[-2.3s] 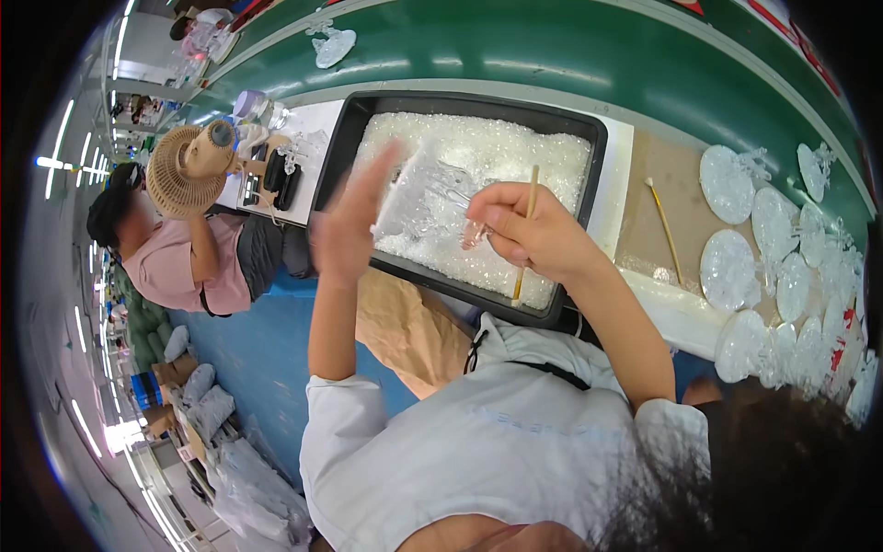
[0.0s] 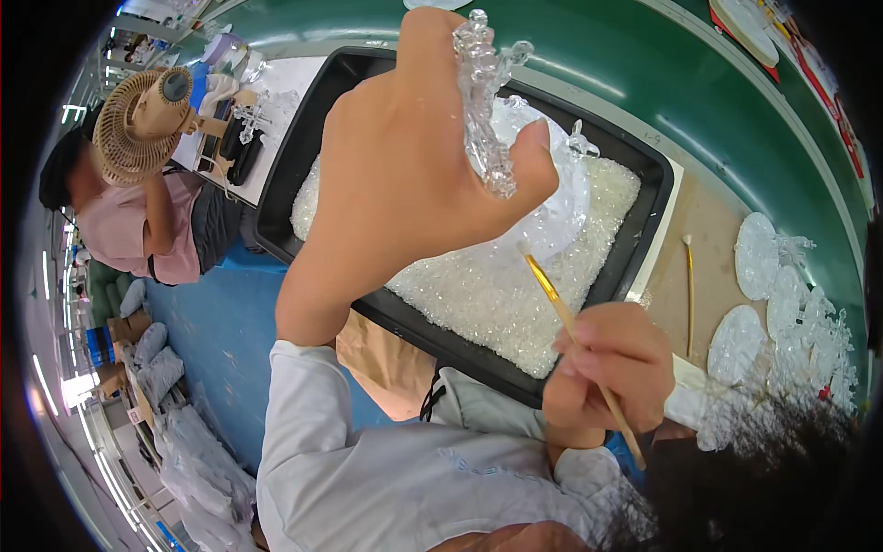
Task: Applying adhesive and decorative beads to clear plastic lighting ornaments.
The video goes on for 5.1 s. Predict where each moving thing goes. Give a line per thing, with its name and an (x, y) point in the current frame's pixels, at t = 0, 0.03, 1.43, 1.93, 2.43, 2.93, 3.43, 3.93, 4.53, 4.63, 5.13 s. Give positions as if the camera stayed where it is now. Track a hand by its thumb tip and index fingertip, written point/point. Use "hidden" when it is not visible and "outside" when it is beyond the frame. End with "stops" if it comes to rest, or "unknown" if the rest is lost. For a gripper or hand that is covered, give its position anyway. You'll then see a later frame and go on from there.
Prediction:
thin wooden brush with gold ferrule: (581, 348) (582, 350) (575, 356) (580, 363) (591, 362) (588, 351) (590, 364) (593, 350) (591, 344) (589, 347) (591, 357)
clear plastic ornament with round base: (517, 179) (518, 179) (517, 174) (521, 176) (524, 173) (533, 190) (534, 201) (541, 212) (547, 231) (544, 231) (534, 239)
left hand: (522, 131)/(488, 60) (521, 131)/(487, 60) (503, 157)/(468, 65) (503, 170)/(460, 65) (508, 180)/(464, 70) (522, 270)/(503, 194) (476, 287)/(510, 217) (508, 291)/(517, 211) (530, 285)/(541, 213) (533, 283)/(545, 213) (511, 290)/(533, 214)
right hand: (566, 354)/(583, 358) (564, 353)/(582, 356) (550, 345)/(570, 351) (551, 346)/(572, 352) (569, 358)/(587, 365) (557, 344)/(576, 346) (551, 346)/(579, 343) (562, 338)/(581, 338) (563, 317)/(583, 321) (561, 319)/(583, 324) (551, 327)/(579, 329)

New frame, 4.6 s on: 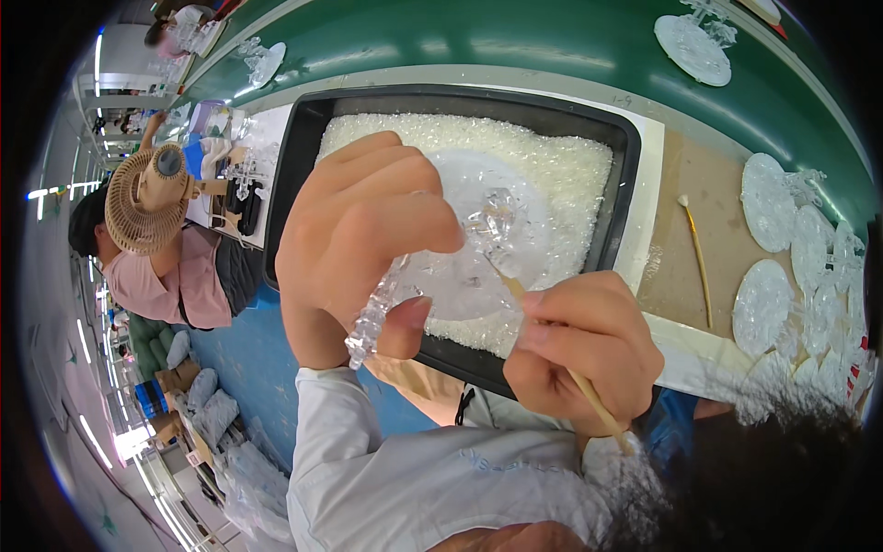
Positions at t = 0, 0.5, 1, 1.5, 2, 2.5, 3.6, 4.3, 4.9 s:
thin wooden brush with gold ferrule: (555, 345) (560, 355) (559, 356) (569, 363) (568, 364) (581, 369) (568, 374) (574, 376) hidden
clear plastic ornament with round base: (455, 241) (453, 248) (450, 247) (449, 244) (444, 246) (436, 250) (404, 271) (397, 278) (697, 18)
left hand: (456, 294)/(451, 224) (441, 303)/(440, 228) (429, 299)/(425, 216) (429, 296)/(426, 212) (421, 297)/(415, 209) (406, 312)/(396, 218) (301, 278)/(331, 202) (300, 294)/(334, 251) outside
right hand: (527, 318)/(536, 323) (520, 328)/(533, 329) (533, 333)/(548, 336) (546, 348)/(558, 351) (549, 354)/(563, 358) (561, 350)/(572, 359) (551, 402)/(575, 396) (549, 397)/(568, 393) unknown

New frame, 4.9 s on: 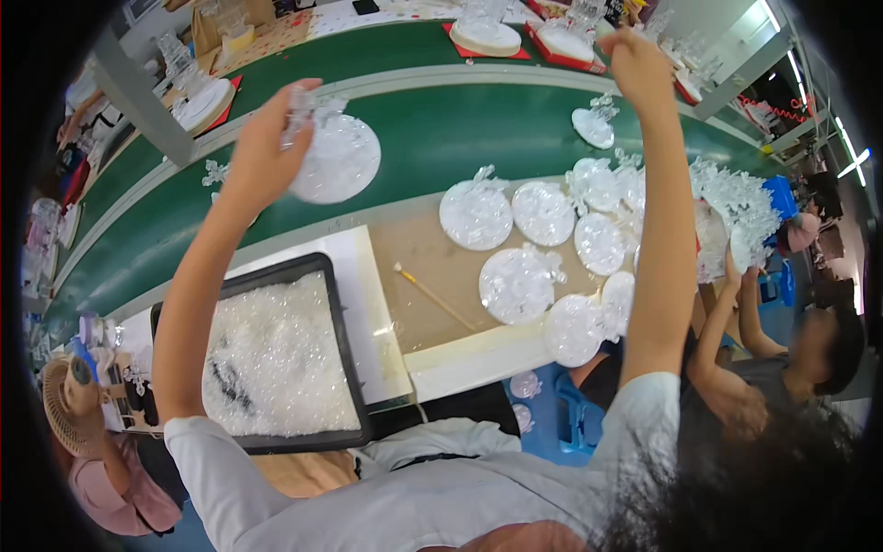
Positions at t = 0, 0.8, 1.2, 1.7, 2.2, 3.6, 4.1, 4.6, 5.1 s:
thin wooden brush with gold ferrule: (621, 44) (628, 33) (633, 27) (333, 260) (257, 309) (287, 292) (326, 373) (304, 374) (298, 370)
clear plastic ornament with round base: (331, 152) (476, 205) stops
clear plastic ornament with round base: (595, 124) (615, 101) (566, 46) (274, 260) (287, 322) (285, 328) (258, 352) (235, 356) (225, 365)
clear plastic ornament with round base: (225, 190) (267, 190) (304, 202) (345, 252) stops
left hand: (305, 128)/(314, 89) (274, 169)/(271, 138) (305, 162)/(315, 152) (253, 269)/(241, 251) (266, 334)/(257, 295) (229, 372)/(223, 350) (185, 372)/(200, 335) (187, 378)/(198, 352) (195, 383)/(195, 358)
right hand: (614, 46)/(603, 48) (635, 83)/(634, 84) (634, 24)/(629, 10) (298, 228)/(282, 226) (277, 303)/(272, 300) (269, 324)/(258, 294) (283, 354)/(273, 339) (266, 359)/(254, 350) (256, 358)/(244, 352)

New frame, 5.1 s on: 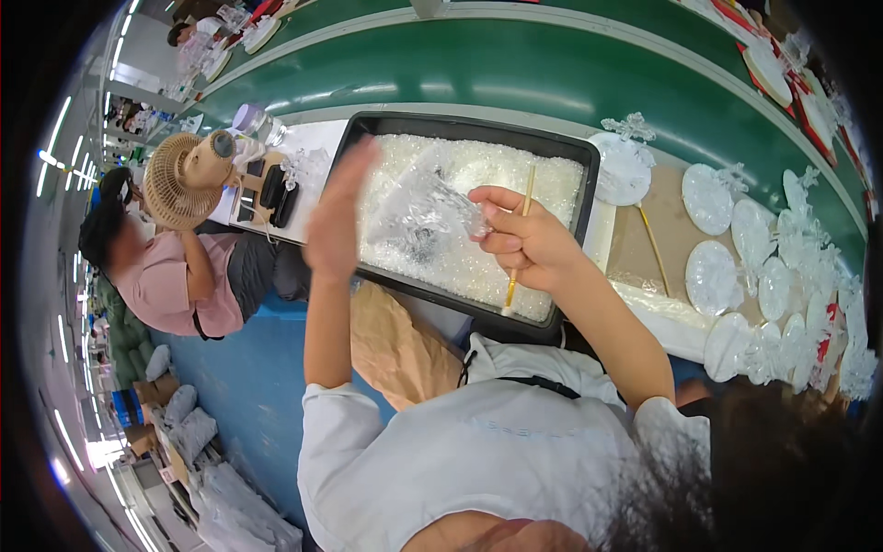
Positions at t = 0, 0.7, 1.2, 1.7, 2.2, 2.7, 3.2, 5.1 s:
thin wooden brush with gold ferrule: (519, 240) (575, 222) (673, 274) (634, 109) (581, 106) (536, 173) (523, 240) (530, 249)
clear plastic ornament with round base: (421, 204) (461, 172) (643, 273) stops
clear plastic ornament with round base: (620, 164) (620, 164) (620, 164) (620, 164) (552, 106) (515, 211) (502, 217) (447, 190)
left hand: (378, 205)/(381, 186) (288, 203)/(331, 137) (475, 188)/(478, 184) (498, 229)/(521, 194) (458, 263)/(471, 201) (483, 246)/(484, 174) (484, 252)/(471, 193) (358, 171)/(385, 146)
right hand: (481, 208)/(466, 197) (534, 193)/(512, 181) (666, 263)/(655, 256) (621, 116)/(627, 98) (586, 116)/(589, 110) (543, 190)/(543, 163) (538, 244)/(531, 218) (497, 219)/(519, 243)

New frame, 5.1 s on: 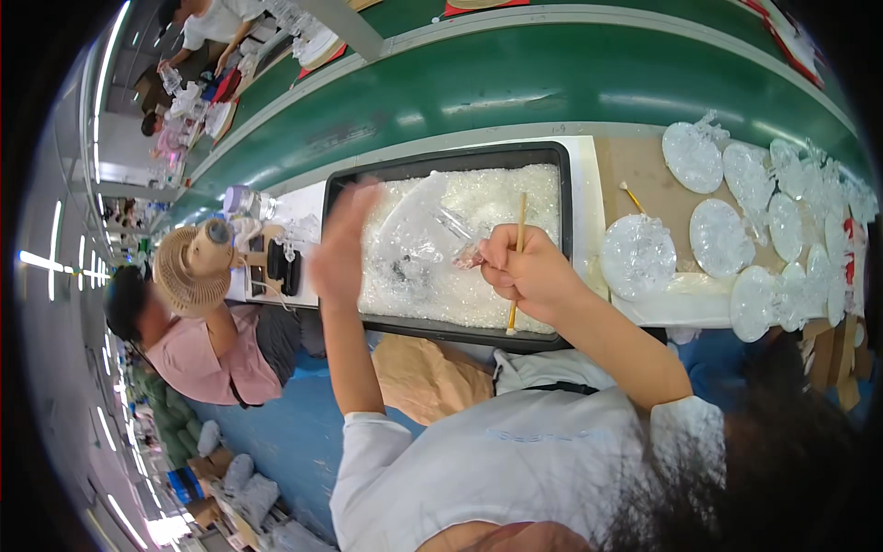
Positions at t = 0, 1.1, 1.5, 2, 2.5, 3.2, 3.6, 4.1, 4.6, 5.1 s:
thin wooden brush with gold ferrule: (517, 262) (515, 251) (524, 237) (458, 205) (464, 159) (540, 276) (521, 282) (516, 295) (514, 300) (548, 287)
clear plastic ornament with round base: (428, 224) (413, 230) (434, 233) (461, 233) (474, 213) (450, 200) (454, 202) (455, 217) (452, 214) (437, 204)
left hand: (340, 228)/(359, 197) (363, 261)/(360, 234) (309, 222)/(337, 229) (453, 234)/(446, 173) (465, 217)/(468, 161) (441, 248)/(438, 212) (464, 256)/(443, 233) (464, 293)/(439, 243) (461, 284)/(432, 244) (402, 234)/(364, 204)
right hand: (479, 242)/(504, 260) (477, 238)/(510, 256) (482, 243)/(482, 239) (470, 210)/(423, 153) (462, 175)/(434, 108) (519, 275)/(526, 258) (509, 277)/(507, 269) (507, 306)/(506, 286) (499, 307)/(501, 292) (532, 302)/(540, 279)

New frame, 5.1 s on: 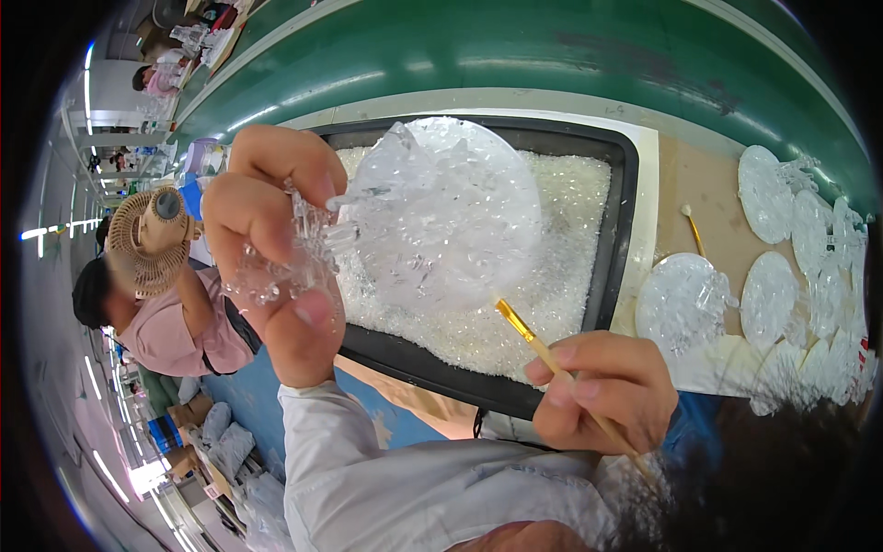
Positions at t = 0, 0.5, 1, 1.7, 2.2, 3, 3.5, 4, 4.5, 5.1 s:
thin wooden brush with gold ferrule: (574, 388) (574, 393) (595, 381) (570, 364) (568, 358) (533, 379) (527, 384) (554, 366) (543, 371) (565, 382)
clear plastic ornament with round base: (421, 218) (412, 228) (420, 246) (423, 297) (407, 310) (406, 333) (414, 331) (416, 320) (411, 326) (403, 316)
left hand: (336, 314)/(277, 240) (319, 308)/(276, 223) (355, 314)/(322, 252) (388, 345)/(368, 290) (369, 333)/(368, 288) (393, 357)/(395, 319) (384, 340)/(384, 315) (364, 345)/(364, 309) (367, 346)/(365, 303) (368, 341)/(363, 293)
right hand: (544, 396)/(566, 384) (544, 387)/(564, 384) (576, 398)/(621, 391) (535, 359)/(545, 345) (527, 369)/(532, 349) (495, 390)/(496, 367) (498, 397)/(500, 372) (532, 363)/(537, 362) (505, 354)/(510, 349) (547, 370)/(553, 373)

